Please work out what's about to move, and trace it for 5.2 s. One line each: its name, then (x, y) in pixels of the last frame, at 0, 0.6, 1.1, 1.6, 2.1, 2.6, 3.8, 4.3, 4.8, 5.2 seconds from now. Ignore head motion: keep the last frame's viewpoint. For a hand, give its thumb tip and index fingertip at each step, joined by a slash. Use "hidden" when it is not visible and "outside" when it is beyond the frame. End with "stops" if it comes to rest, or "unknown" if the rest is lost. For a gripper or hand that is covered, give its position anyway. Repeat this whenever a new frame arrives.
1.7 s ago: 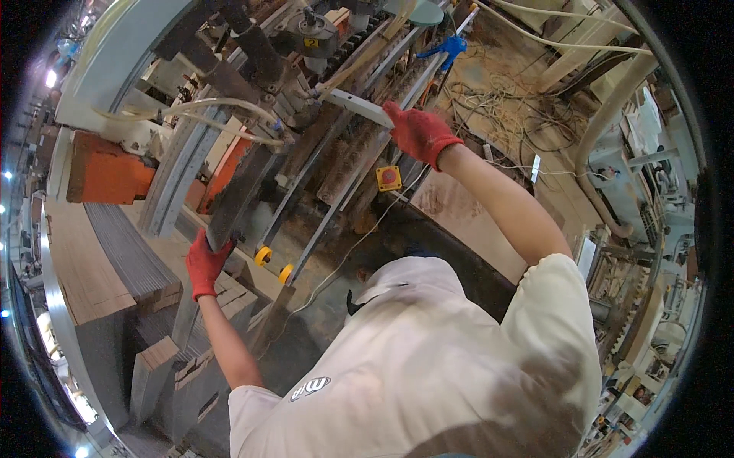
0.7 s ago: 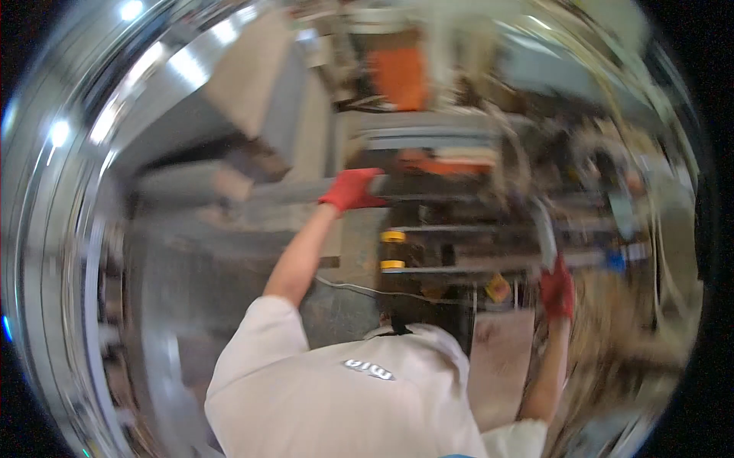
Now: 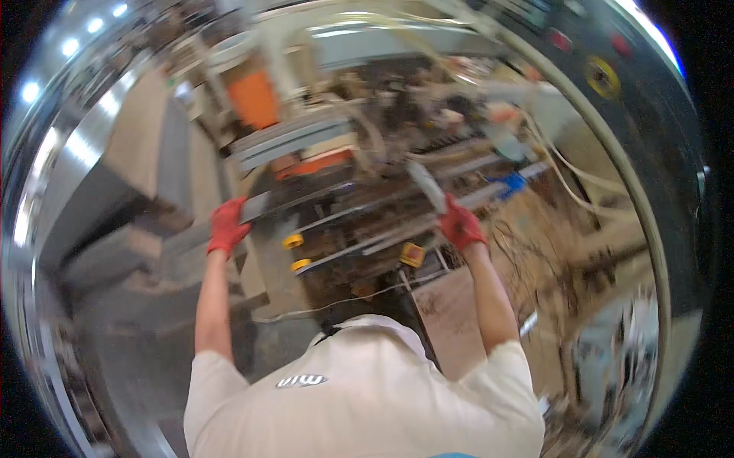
long gray wood-grain plank: (249, 208) (252, 232) (278, 317) (304, 428) outside outside outside hidden hidden hidden
short light gray strip with holes: (428, 187) (464, 186) (458, 176) hidden hidden hidden hidden (455, 190) stops
left hand: (250, 222)/(246, 198) (253, 241)/(246, 217) (275, 347)/(252, 331) (307, 434)/(294, 436) outside outside outside (263, 330)/(235, 339) (174, 245)/(142, 258) (160, 246)/(133, 258)
right hand: (440, 212)/(449, 204) (462, 205)/(461, 196) (453, 186)/(453, 175) (287, 290)/(283, 300) (259, 378)/(251, 372) (295, 416)/(290, 412) (366, 346)/(362, 342) (343, 249)/(340, 234) (348, 237)/(348, 231) (355, 238)/(356, 235)

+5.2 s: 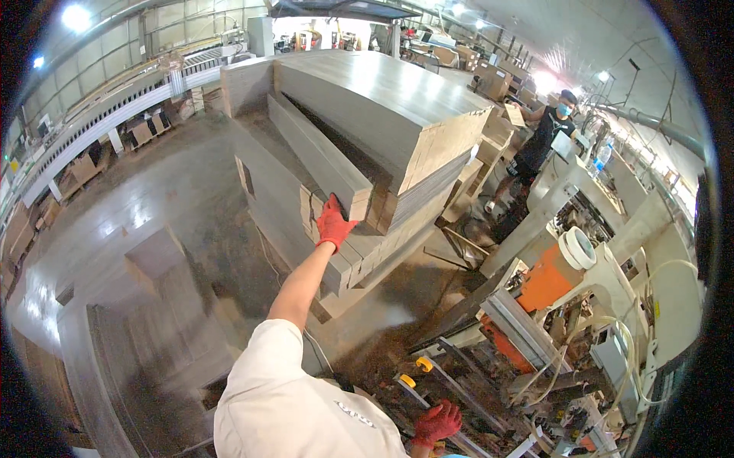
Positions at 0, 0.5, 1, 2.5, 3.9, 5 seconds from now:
long gray wood-grain plank: (320, 151) (307, 139) (319, 161) (459, 378) (436, 315) (419, 311)
short light gray strip with holes: (522, 447) (522, 447) (522, 447) outside (499, 445) (501, 444)
left hand: (357, 220)/(333, 193) (342, 159)/(309, 156) (331, 181)/(343, 178) (394, 327)/(404, 305) (415, 306)/(422, 286) (368, 254)/(383, 239)
right hand: (441, 405)/(443, 403) (440, 406)/(444, 404) (439, 414)/(443, 412) outside outside outside

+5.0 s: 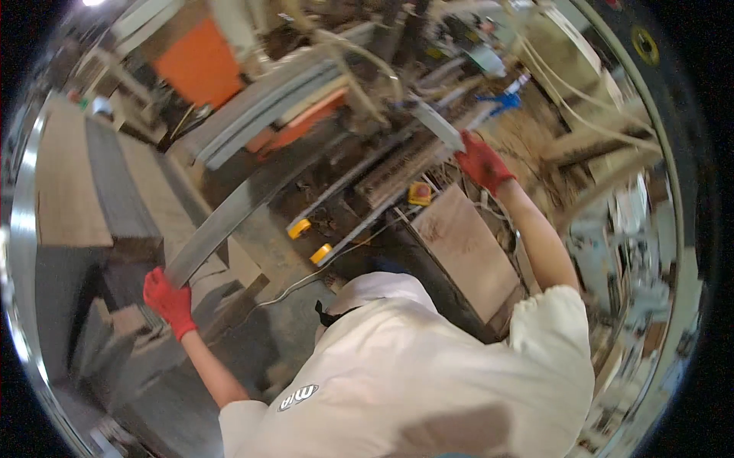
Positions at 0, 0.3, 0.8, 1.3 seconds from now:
long gray wood-grain plank: (243, 203) (251, 190) (255, 175) (238, 190)
left hand: (179, 281)/(159, 267) (182, 274)/(163, 263) (185, 270)/(168, 256) (219, 226)/(204, 208)
right hand: (453, 147)/(460, 140) (452, 146)/(459, 148) (456, 138)/(449, 161) (451, 140)/(449, 151)

